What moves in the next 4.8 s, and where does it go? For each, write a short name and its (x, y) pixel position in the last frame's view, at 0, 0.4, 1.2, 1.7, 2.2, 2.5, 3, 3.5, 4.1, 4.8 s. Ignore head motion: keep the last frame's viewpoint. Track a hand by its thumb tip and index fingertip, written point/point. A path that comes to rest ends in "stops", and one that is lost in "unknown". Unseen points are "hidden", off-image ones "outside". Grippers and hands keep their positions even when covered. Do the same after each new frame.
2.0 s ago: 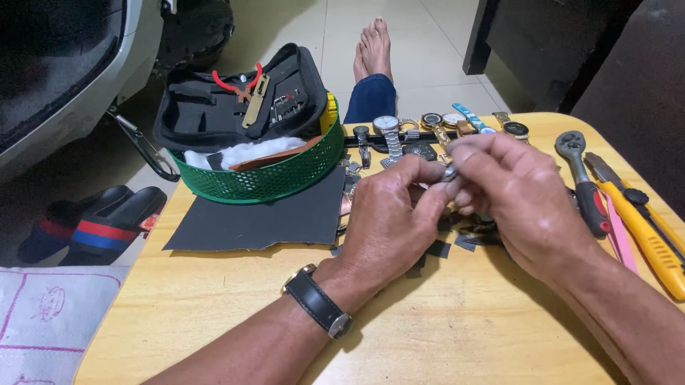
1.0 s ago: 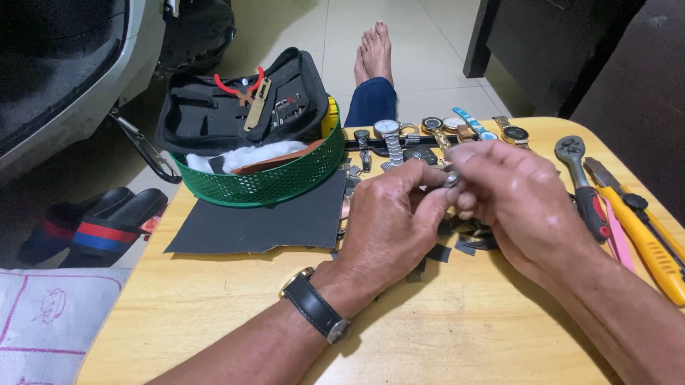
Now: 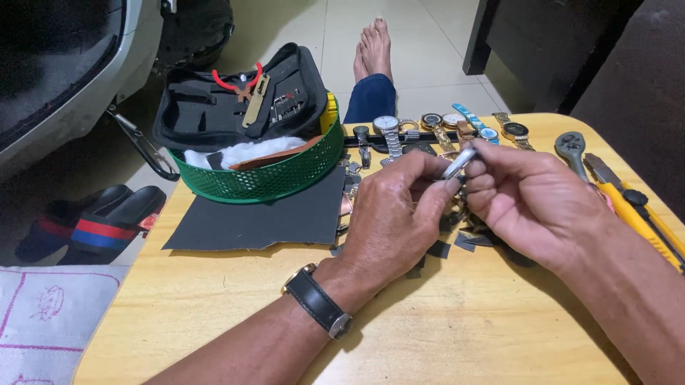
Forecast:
silver square watch case: (457, 166) (451, 179) (454, 174) (440, 178) (453, 171) (437, 174) (453, 173) (436, 175) (467, 171) (465, 172)
small dark sandpaper piece: (469, 148) (461, 166) (464, 161) (443, 173) (462, 162) (439, 164) (464, 157) (446, 162) (467, 154) (469, 160)
left hand: (449, 188)/(452, 178) (451, 190)/(448, 196) (449, 188)/(448, 182) (439, 186)/(444, 182) (452, 185)/(444, 160) (441, 184)/(433, 158) (450, 192)/(442, 142) (439, 184)/(427, 142) (451, 183)/(455, 174) (451, 185)/(455, 180)
right hand: (486, 144)/(468, 140) (471, 152)/(463, 151) (480, 144)/(463, 146) (454, 167)/(444, 150) (477, 146)/(457, 151) (454, 167)/(443, 164) (474, 141)/(458, 156) (455, 166)/(447, 165) (485, 144)/(473, 151) (481, 145)/(456, 146)

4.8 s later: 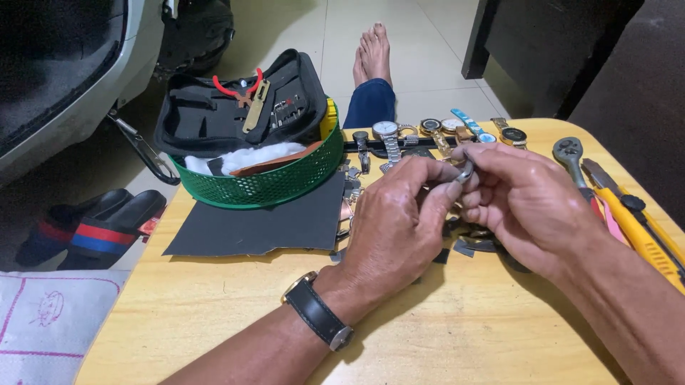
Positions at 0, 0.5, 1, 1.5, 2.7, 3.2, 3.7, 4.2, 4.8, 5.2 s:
silver square watch case: (462, 175) (456, 177) (438, 176) (449, 178) (439, 184) (440, 179) (451, 181) (430, 175) (441, 175) (437, 173)
small dark sandpaper piece: (467, 163) (458, 165) (450, 167) (460, 162) (448, 173) (455, 171) (465, 163) (451, 164) (451, 173) (446, 169)
left hand: (449, 189)/(453, 183) (448, 187)/(450, 186) (455, 190)/(446, 161) (445, 193)/(449, 184) (435, 192)/(446, 185) (439, 191)/(449, 173) (447, 198)/(457, 178) (453, 185)/(446, 191) (450, 192)/(455, 189) (446, 200)/(449, 175)
right hand: (478, 148)/(454, 149) (472, 156)/(453, 149) (463, 162)/(451, 160) (472, 151)/(461, 156) (462, 164)/(446, 159) (465, 162)/(449, 153) (474, 155)/(465, 154) (463, 166)/(448, 148) (460, 165)/(450, 156) (456, 168)/(448, 144)

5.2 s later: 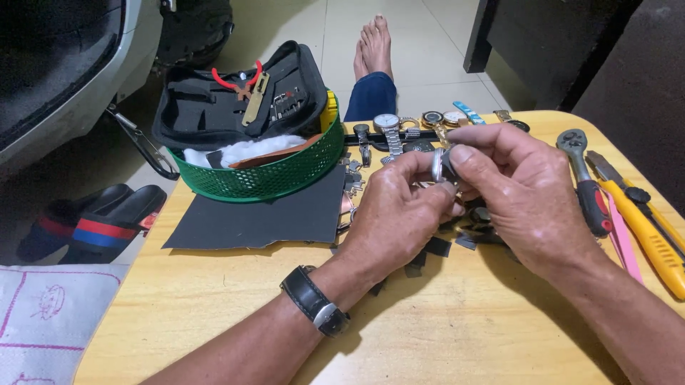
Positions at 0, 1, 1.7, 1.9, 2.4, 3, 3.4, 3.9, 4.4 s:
silver square watch case: (439, 167) (450, 174) (451, 175) (453, 176) (450, 174) (455, 182) (459, 189) (459, 195) (452, 184)
small dark sandpaper piece: (448, 163) (452, 162) (453, 159) (455, 157) (484, 139) (456, 163) (451, 166) (449, 169) (457, 164)
left hand: (448, 194)/(451, 169) (448, 188)/(454, 170) (453, 179)/(459, 169) (447, 176)/(460, 167) (441, 176)/(451, 165) (448, 183)/(464, 177) (450, 186)/(467, 183) (453, 190)/(467, 199) (444, 181)/(461, 177)
right hand: (458, 162)/(450, 138) (463, 163)/(462, 151) (463, 160)/(465, 145) (466, 158)/(465, 147) (496, 136)/(497, 128) (467, 162)/(465, 155) (462, 163)/(462, 157) (460, 167)/(458, 161) (467, 162)/(467, 156)

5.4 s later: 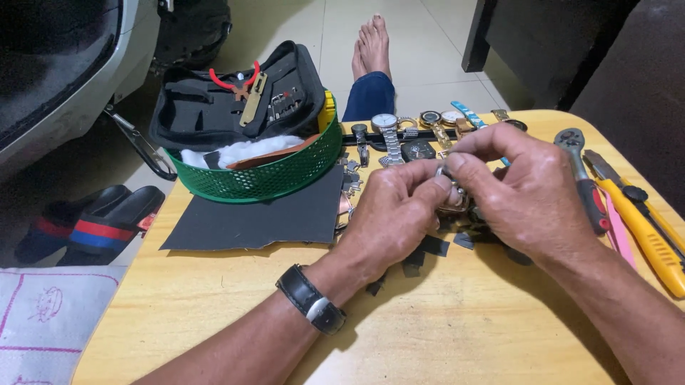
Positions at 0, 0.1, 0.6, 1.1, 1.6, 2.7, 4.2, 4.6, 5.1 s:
silver square watch case: (453, 191) (452, 187) (456, 191) (457, 195) (451, 190) (448, 176) (459, 176) (456, 186) (448, 172)
small dark sandpaper piece: (446, 169) (455, 165) (448, 168) (445, 171) (452, 169) (454, 165) (464, 156) (454, 166) (457, 160)
left hand: (447, 186)/(461, 188) (444, 184)/(459, 179) (447, 183)/(463, 191) (448, 188)/(466, 197) (444, 181)/(460, 186) (439, 170)/(435, 147) (455, 185)/(442, 151) (445, 186)/(449, 169) (435, 173)/(438, 153)
right hand: (461, 162)/(459, 158) (468, 162)/(465, 157) (463, 161)/(461, 158) (457, 163)/(457, 161) (464, 165)/(464, 158) (466, 163)/(464, 158) (473, 155)/(473, 146) (464, 163)/(465, 161) (467, 161)/(469, 154)

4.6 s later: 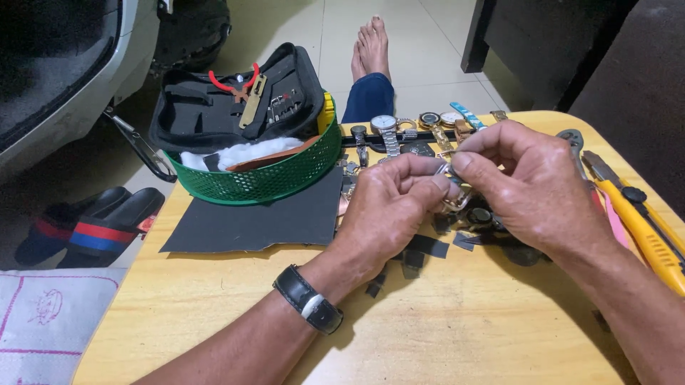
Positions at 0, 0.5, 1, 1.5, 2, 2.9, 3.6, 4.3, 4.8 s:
silver square watch case: (454, 187) (445, 174) (451, 184) (448, 177) (455, 186) (460, 189) (452, 173) (452, 180) (452, 179)
small dark sandpaper piece: (452, 168) (455, 162) (448, 166) (451, 165) (453, 165) (456, 166) (465, 161) (460, 169) (462, 171)
left hand: (443, 188)/(447, 171) (433, 174)/(436, 155) (441, 181)/(450, 169) (438, 178)/(444, 159) (443, 183)/(453, 167) (449, 186)/(448, 162) (454, 187)/(443, 161) (449, 181)/(453, 176) (450, 187)/(454, 174)
right hand: (462, 165)/(463, 162) (465, 162)/(467, 156) (457, 165)/(459, 160) (462, 166)/(463, 159) (462, 166)/(460, 156) (467, 166)/(463, 161) (480, 151)/(472, 146) (470, 162)/(465, 153) (473, 164)/(460, 162)

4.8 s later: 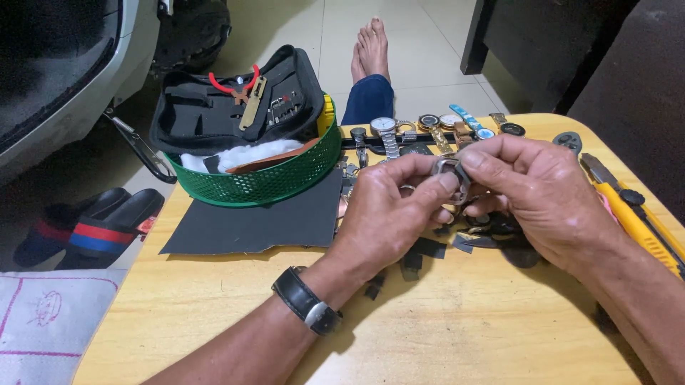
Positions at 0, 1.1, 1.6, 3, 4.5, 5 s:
small dark sandpaper piece: (461, 171) (466, 171) (459, 170) (461, 158) (467, 158) (457, 169)
left hand: (450, 188)/(454, 175) (444, 183)/(448, 167) (439, 169)/(451, 170) (454, 193)/(459, 172) (449, 187)/(456, 199) (444, 194)/(455, 198)
right hand: (472, 165)/(459, 162) (478, 159)/(464, 160) (470, 168)/(453, 150) (475, 159)/(463, 159) (479, 146)/(469, 143) (468, 160)/(457, 155)

